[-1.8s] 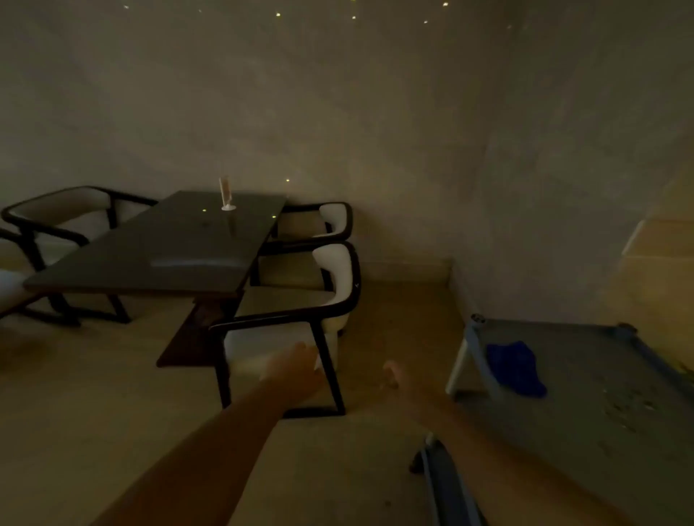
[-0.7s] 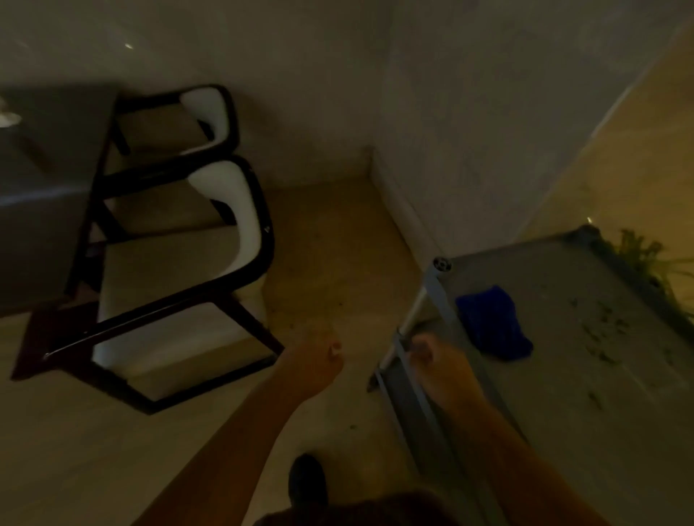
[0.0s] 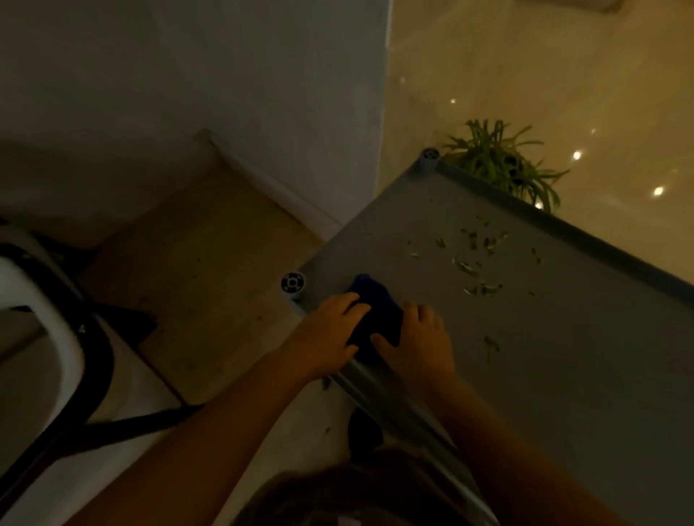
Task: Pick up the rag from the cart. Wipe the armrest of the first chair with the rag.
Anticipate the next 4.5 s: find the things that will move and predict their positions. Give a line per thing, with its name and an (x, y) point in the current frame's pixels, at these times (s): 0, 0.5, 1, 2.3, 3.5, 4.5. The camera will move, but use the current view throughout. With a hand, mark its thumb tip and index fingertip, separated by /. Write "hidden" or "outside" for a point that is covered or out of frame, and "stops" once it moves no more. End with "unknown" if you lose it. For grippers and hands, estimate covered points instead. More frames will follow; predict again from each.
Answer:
blue rag: (375, 314) (376, 319) (357, 327) (109, 360) (38, 261) (41, 266)
left hand: (358, 341)/(367, 298) (370, 326)/(393, 290) (351, 330)/(339, 322) (83, 366)/(67, 365) (15, 260)/outside (14, 267)/(11, 270)
right hand: (372, 333)/(406, 305) (368, 338)/(398, 304) (358, 334)/(366, 319) (81, 355)/(100, 340) (23, 254)/(32, 244) (25, 256)/(35, 256)

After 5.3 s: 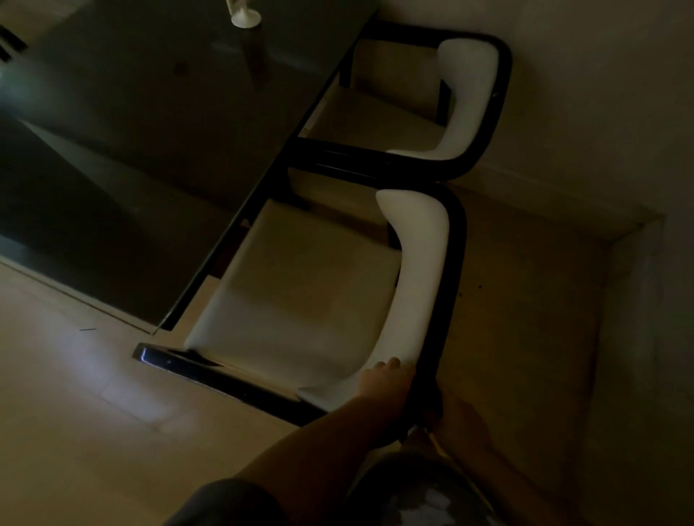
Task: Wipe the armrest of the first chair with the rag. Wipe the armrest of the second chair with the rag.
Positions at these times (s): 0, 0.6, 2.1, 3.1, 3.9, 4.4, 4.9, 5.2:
blue rag: (425, 401) (435, 373) (468, 242) (539, 253) (503, 155) (482, 131) (506, 74) (510, 41)
left hand: (406, 390)/(403, 370) (413, 374)/(410, 360) (447, 237)/(443, 229) (535, 250)/(513, 242) (492, 154)/(480, 148) (472, 132)/(467, 126) (497, 73)/(492, 71) (503, 38)/(499, 35)
right hand: (425, 403)/(431, 395) (434, 389)/(442, 378) (467, 243)/(470, 243) (552, 254)/(557, 239) (511, 152)/(515, 157) (487, 132)/(490, 139) (507, 75)/(511, 81) (514, 44)/(517, 48)

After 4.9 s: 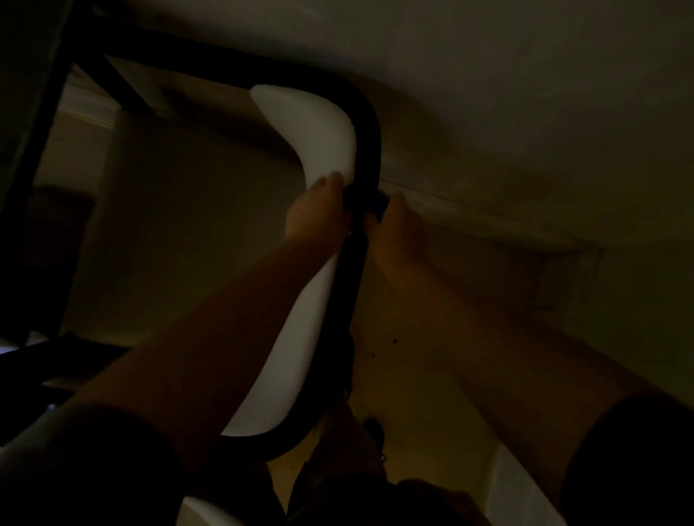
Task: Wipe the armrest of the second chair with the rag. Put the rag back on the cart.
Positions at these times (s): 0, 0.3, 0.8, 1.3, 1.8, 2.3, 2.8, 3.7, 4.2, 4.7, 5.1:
blue rag: (365, 202) (379, 93) (367, 128) (325, 335) (294, 424) (336, 282) (365, 117) (524, 271) outside outside outside
left hand: (348, 204)/(338, 199) (361, 96)/(356, 80) (347, 123)/(340, 118) (306, 336)/(298, 338) (270, 430)/(271, 440) (320, 287)/(308, 290) (346, 120)/(339, 122) (497, 282)/(495, 254) outside outside outside
right hand: (365, 208)/(378, 205) (386, 105)/(396, 98) (372, 143)/(383, 130) (333, 345)/(336, 334) (310, 424)/(314, 414) (349, 289)/(354, 281) (374, 129)/(379, 120) (537, 290)/(553, 268) outside outside outside

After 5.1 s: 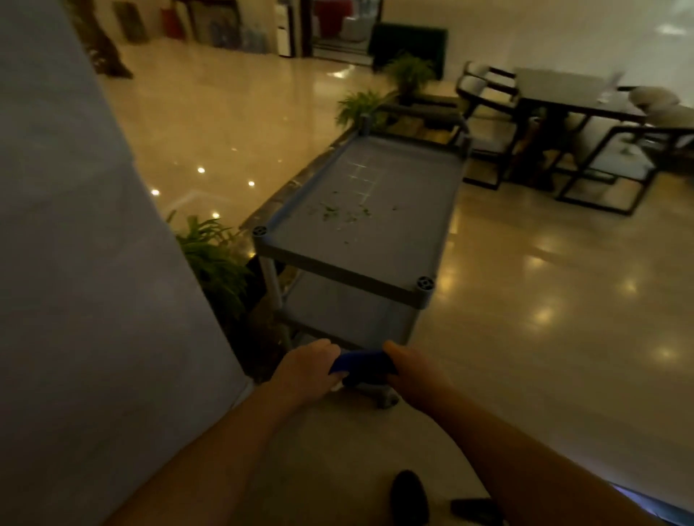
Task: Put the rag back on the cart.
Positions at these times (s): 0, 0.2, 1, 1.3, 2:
blue rag: (363, 365) (400, 349) (419, 254) stops
left hand: (345, 369)/(336, 360) (382, 350)/(374, 342) (409, 258)/(396, 260) (405, 262)/(394, 266) (412, 270)/(394, 268)
right hand: (381, 372)/(383, 359) (416, 355)/(416, 344) (430, 251)/(432, 242) (420, 249)/(418, 241) (427, 255)/(419, 246)

